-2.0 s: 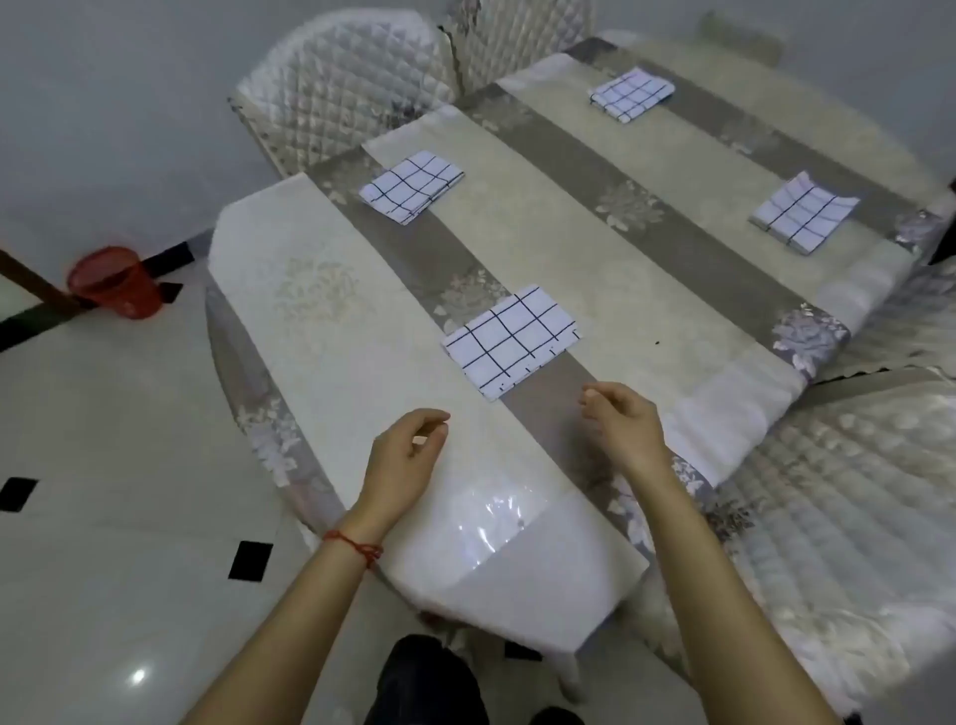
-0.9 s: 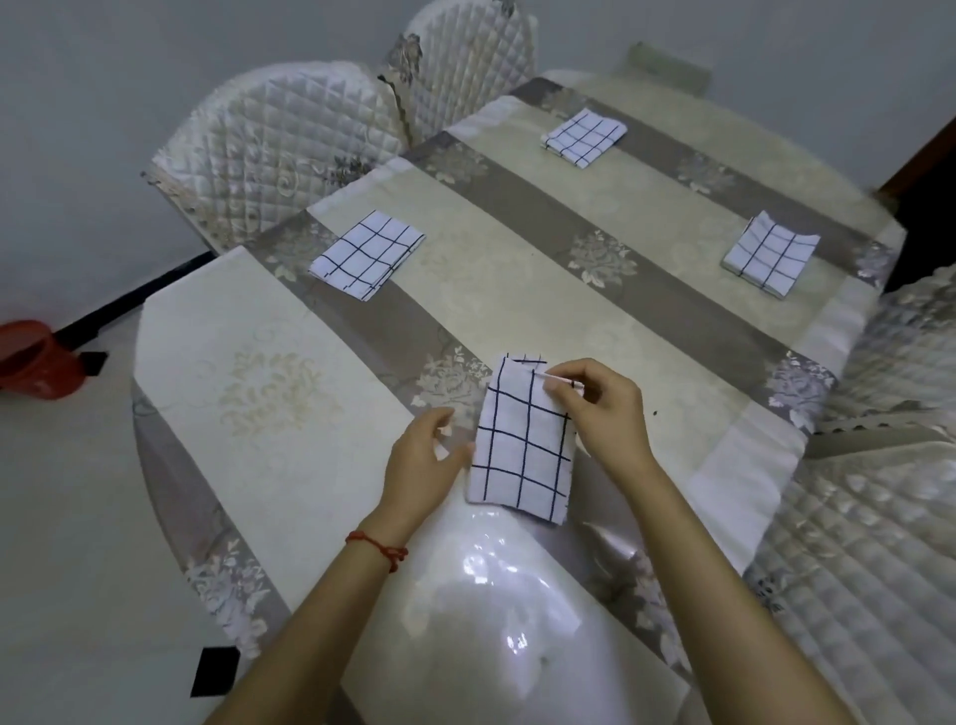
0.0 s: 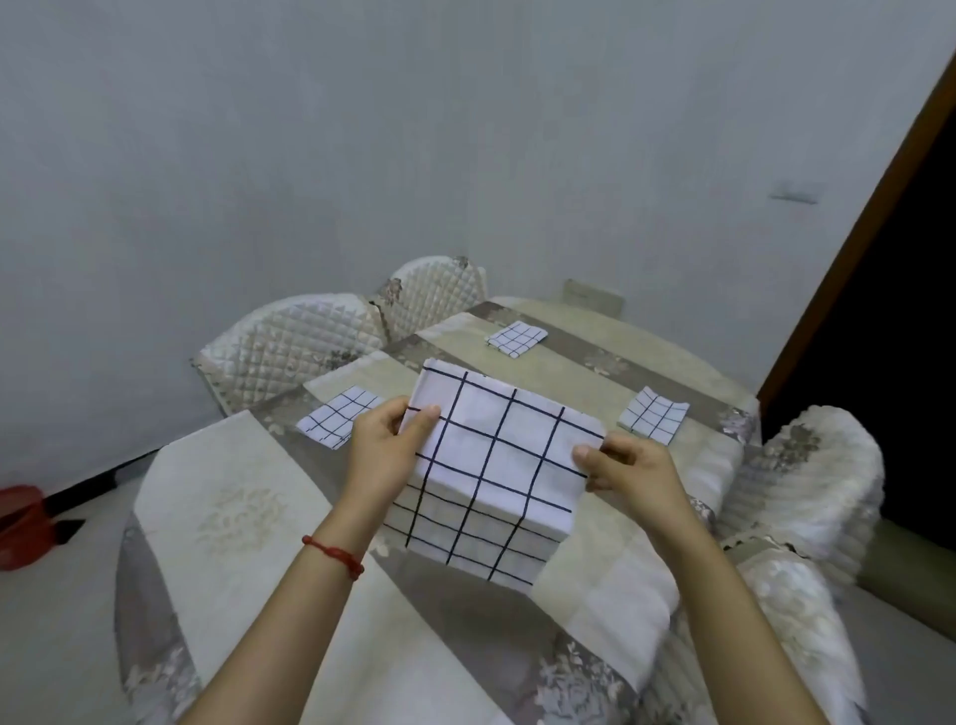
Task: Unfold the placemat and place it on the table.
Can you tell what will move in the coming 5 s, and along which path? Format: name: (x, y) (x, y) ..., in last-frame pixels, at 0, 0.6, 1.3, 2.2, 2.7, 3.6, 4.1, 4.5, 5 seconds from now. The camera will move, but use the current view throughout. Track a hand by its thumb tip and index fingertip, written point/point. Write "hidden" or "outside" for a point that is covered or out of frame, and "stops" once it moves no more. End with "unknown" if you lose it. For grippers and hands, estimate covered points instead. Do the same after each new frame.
white black-grid placemat: (490, 471) (558, 496) (523, 478) (607, 548) (515, 488) (621, 470) (588, 536) (537, 529) (506, 542)
left hand: (441, 399)/(416, 438) (463, 416)/(458, 417) (429, 419)/(422, 448) (556, 417)/(565, 431) (423, 356)/(433, 365) (379, 425)/(392, 439) (329, 512)/(330, 521) (317, 519)/(323, 529) (336, 555)/(346, 563)
right hand: (571, 449)/(589, 478) (546, 425)/(573, 441) (598, 419)/(624, 445) (573, 422)/(603, 436) (637, 389)/(651, 355) (763, 354)/(762, 361) (676, 322)/(678, 329) (574, 367)/(575, 373) (526, 416)/(529, 423)

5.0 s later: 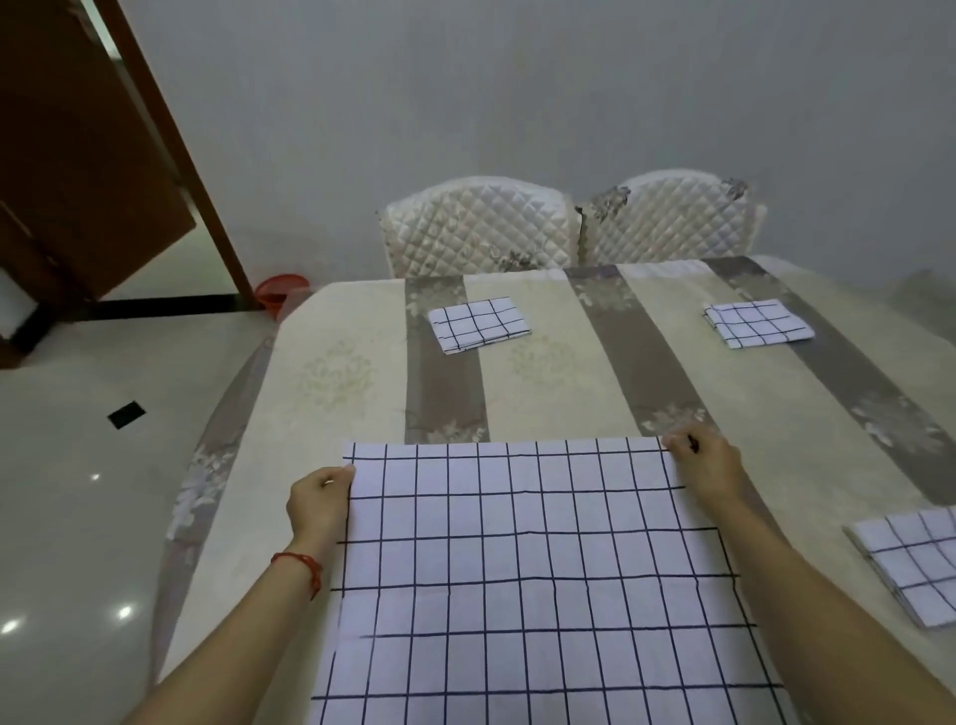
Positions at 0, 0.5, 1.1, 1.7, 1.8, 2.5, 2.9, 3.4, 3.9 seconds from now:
white black-grid placemat: (530, 580) (526, 609) (534, 618) (528, 606) (528, 607) (529, 588) stops
left hand: (351, 464)/(358, 478) (357, 496)/(349, 499) (353, 580)/(340, 611) (342, 578)/(330, 609) (343, 579)/(329, 607) (506, 585)/(476, 546) (512, 589)/(478, 538) (513, 590)/(478, 538) (567, 550)/(559, 506)
right hand: (671, 440)/(673, 451) (652, 474)/(659, 481) (701, 549)/(704, 567) (693, 539)/(698, 553) (695, 540)/(702, 554) (531, 581)/(542, 523) (558, 521)/(559, 481) (614, 572)/(626, 525) (657, 581)/(670, 538)

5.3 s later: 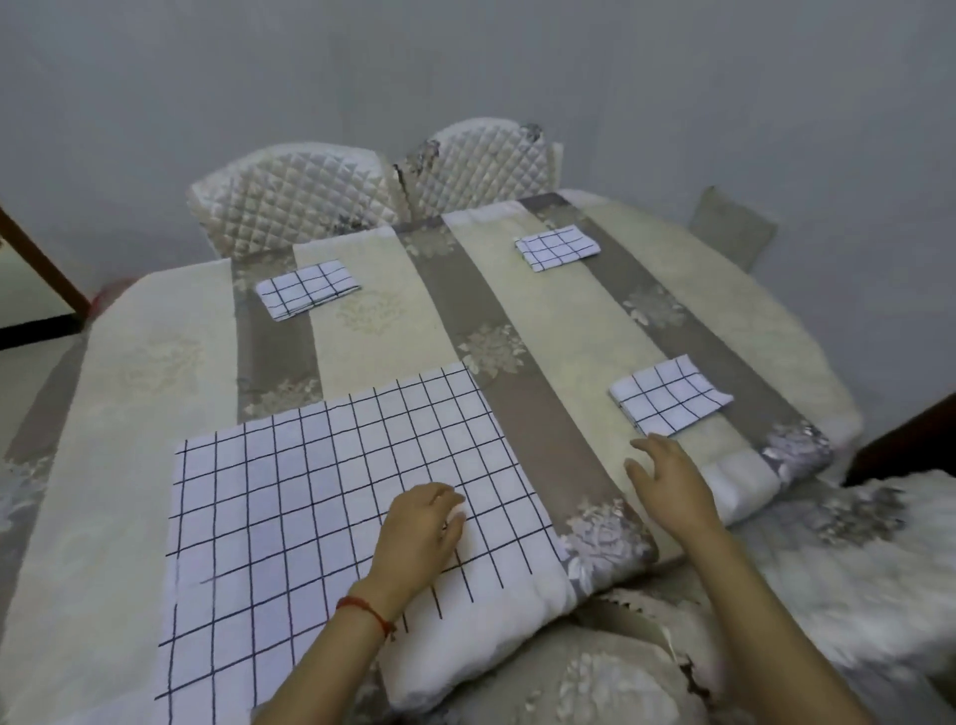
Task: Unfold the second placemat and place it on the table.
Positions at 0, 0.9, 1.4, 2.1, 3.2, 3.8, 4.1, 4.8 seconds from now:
white black-grid placemat: (669, 396) (656, 407) (666, 404) (747, 365) (834, 342) (846, 321) (938, 370) (888, 377)
left hand: (459, 511)/(461, 508) (629, 385)/(616, 379) (647, 375)/(647, 380) (735, 289)/(735, 295) (861, 212)/(877, 217) (817, 194)/(775, 152) outside/(944, 237) outside/(916, 257)
right hand: (628, 459)/(631, 440) (717, 392)/(722, 386) (731, 382)/(729, 378) (838, 275)/(810, 279) outside outside (943, 258)/outside outside

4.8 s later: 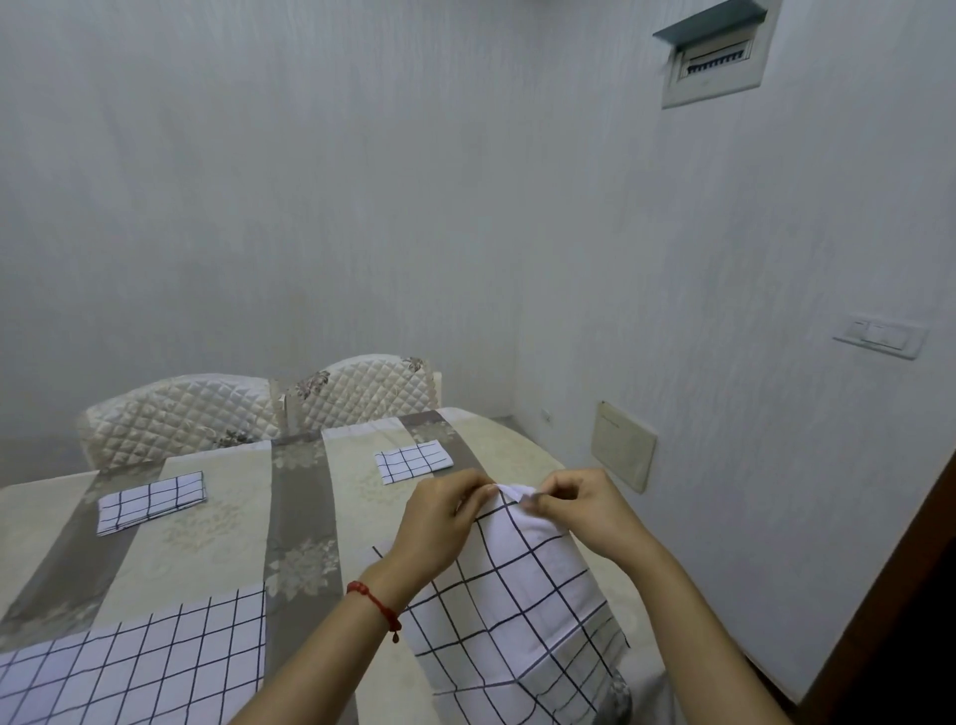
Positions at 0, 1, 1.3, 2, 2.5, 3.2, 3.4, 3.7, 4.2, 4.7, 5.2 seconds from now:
white black-grid placemat: (515, 605) (482, 552) (447, 535) (477, 484) (456, 572) (450, 592) (445, 594) (446, 597) (465, 603) (480, 614) (464, 613)
left hand: (496, 479)/(495, 494) (328, 487)/(329, 503) (315, 452)/(321, 448) (319, 530)/(321, 523) (341, 682)/(346, 674) (332, 619)/(320, 618) (335, 617)/(326, 623) (338, 628)/(311, 617) (333, 659)/(332, 672) (340, 688)/(344, 682) (314, 689)/(310, 678)
right hand: (516, 496)/(529, 511) (570, 452)/(577, 465) (546, 422)/(551, 433) (594, 486)/(590, 476) (606, 594)/(587, 581) (557, 559)/(557, 557) (544, 559)/(554, 554) (538, 562)/(550, 563) (558, 571)/(572, 565) (567, 579)/(581, 573) (554, 574)/(568, 567)

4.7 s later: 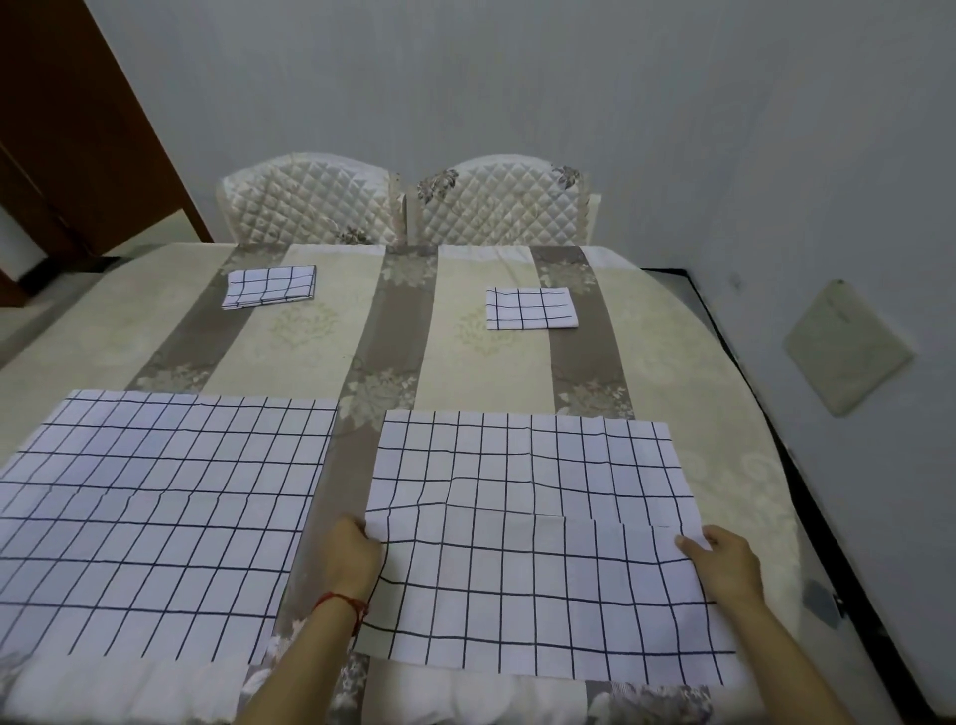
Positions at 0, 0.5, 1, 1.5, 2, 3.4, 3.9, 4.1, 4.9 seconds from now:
white black-grid placemat: (538, 538) (520, 529) (522, 521) stops
left hand: (371, 541)/(373, 541) (344, 536)/(344, 523) (352, 525)/(355, 511) (449, 499)/(425, 480) (443, 538)/(416, 505) (508, 516)/(482, 480) (553, 477)/(554, 450) (461, 432)/(435, 410) (510, 503)/(489, 481)
right hand: (676, 536)/(701, 531) (660, 524)/(684, 518) (667, 516)/(689, 514) (569, 498)/(587, 465) (568, 524)/(584, 500) (548, 514)/(556, 477) (586, 512)/(601, 487) (587, 511)/(602, 483) (670, 537)/(681, 500)

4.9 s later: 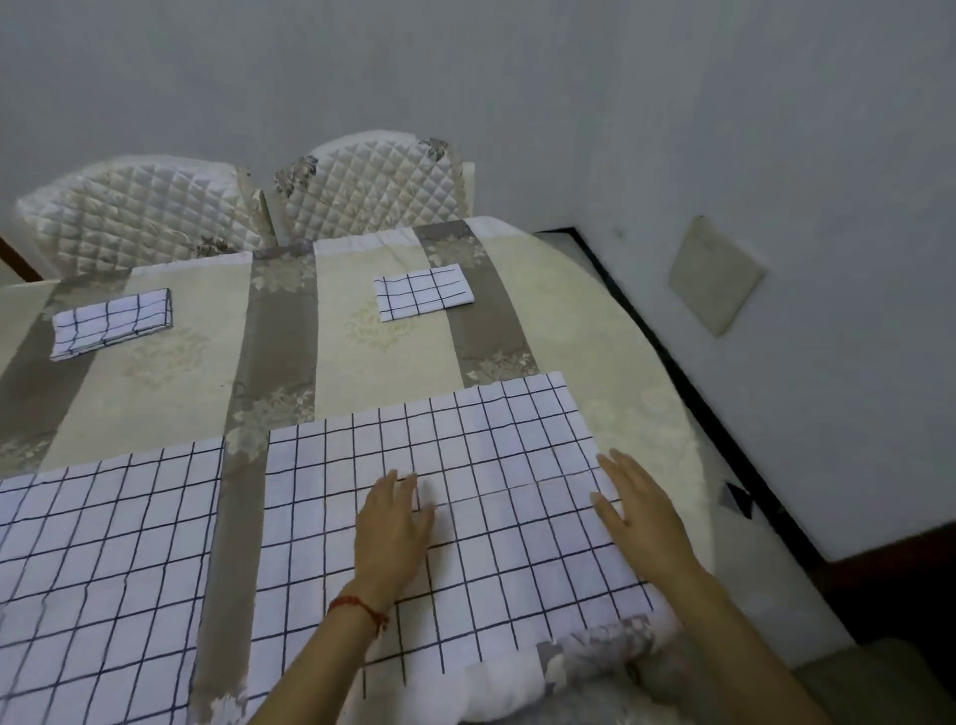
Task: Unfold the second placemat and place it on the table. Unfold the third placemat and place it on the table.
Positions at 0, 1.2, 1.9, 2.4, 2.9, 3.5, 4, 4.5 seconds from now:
left hand: (434, 499)/(410, 481) (841, 619)/(820, 616) (765, 403)/(777, 409) (695, 361)/(711, 362) (616, 236)/(620, 243) (554, 200)/(556, 205) (512, 265)/(502, 275) (451, 282)/(445, 298)
right hand: (592, 489)/(597, 450) outside (944, 463)/(929, 468) (790, 300)/(778, 306) (696, 244)/(687, 250) (564, 174)/(554, 183) (493, 214)/(483, 226) (450, 260)/(433, 267)

